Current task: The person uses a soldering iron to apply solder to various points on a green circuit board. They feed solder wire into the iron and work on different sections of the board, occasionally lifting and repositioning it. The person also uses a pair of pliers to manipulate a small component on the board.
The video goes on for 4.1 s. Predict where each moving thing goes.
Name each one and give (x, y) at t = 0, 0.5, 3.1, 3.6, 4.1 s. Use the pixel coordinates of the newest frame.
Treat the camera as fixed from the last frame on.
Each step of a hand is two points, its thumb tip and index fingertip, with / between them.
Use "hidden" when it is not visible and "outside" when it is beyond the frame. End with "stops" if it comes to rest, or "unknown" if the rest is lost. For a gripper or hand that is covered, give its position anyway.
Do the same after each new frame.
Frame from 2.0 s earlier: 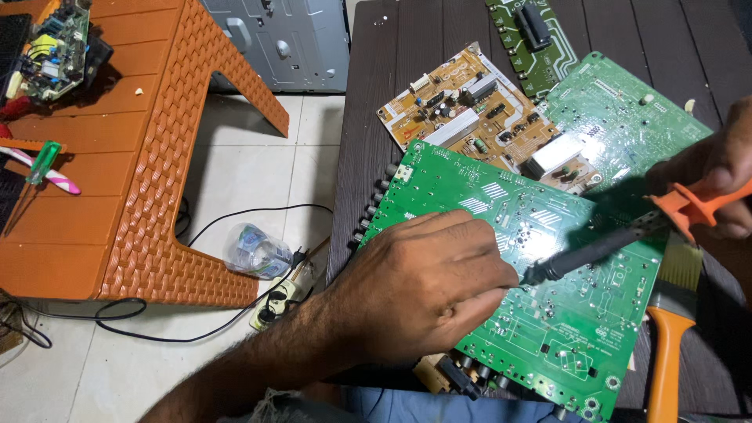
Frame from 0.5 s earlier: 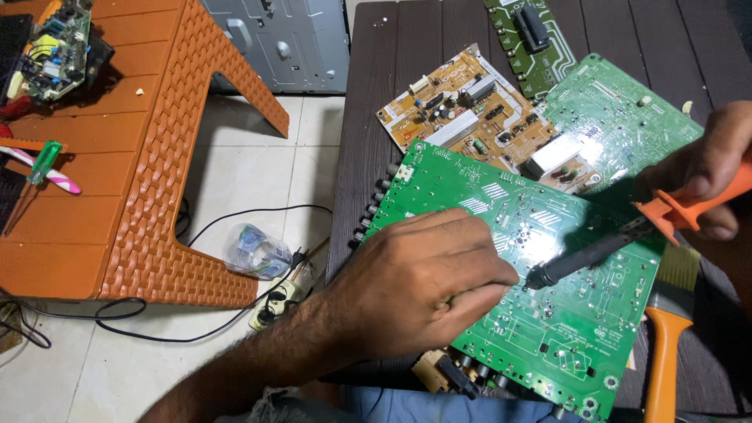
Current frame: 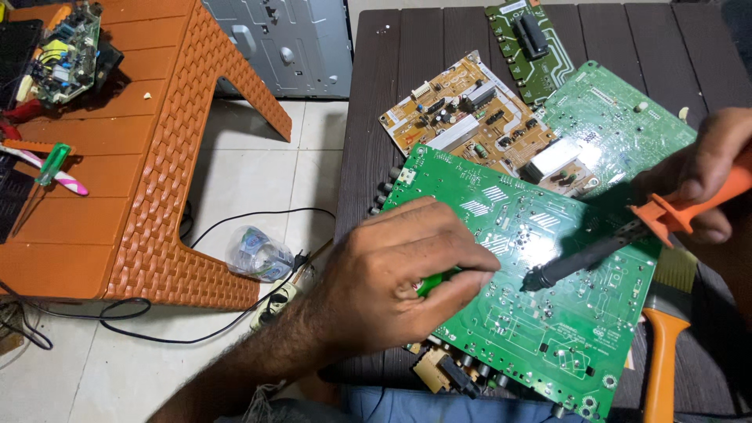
orange-handled soldering iron: (640, 226) (638, 227) hidden hidden (679, 168)
green solder wire spool: (432, 283) (430, 285) hidden hidden (347, 181)
left hand: (491, 268)/(495, 269) (487, 268)/(487, 273) (492, 215)/(515, 204) (485, 213)/(499, 213) (351, 114)/(341, 108)
right hand: (723, 196)/(699, 183) (697, 183)/(663, 229) unknown

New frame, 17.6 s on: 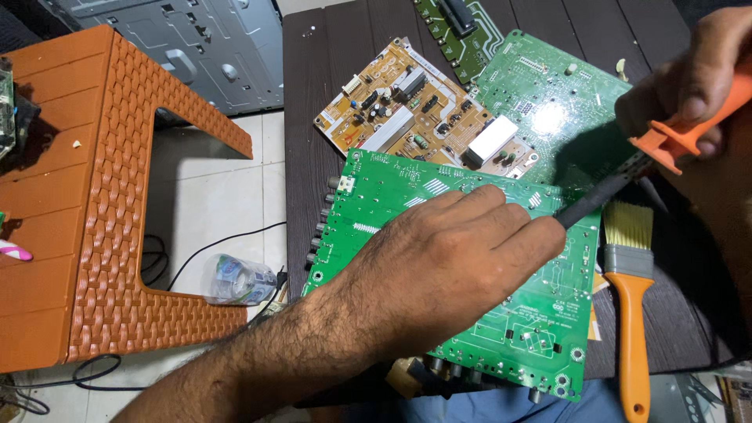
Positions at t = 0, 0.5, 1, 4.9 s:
left hand: (521, 241)/(531, 251) (517, 243)/(528, 257) (522, 248)/(538, 255) (484, 256)/(533, 259)

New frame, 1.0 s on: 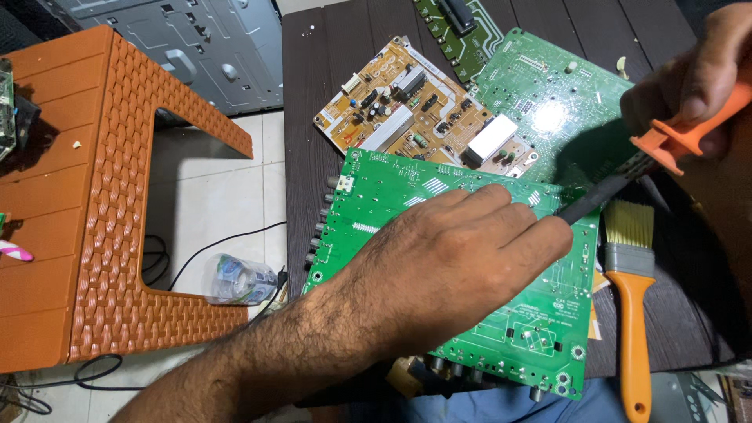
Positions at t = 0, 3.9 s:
left hand: (520, 243)/(536, 250) (482, 251)/(531, 254)

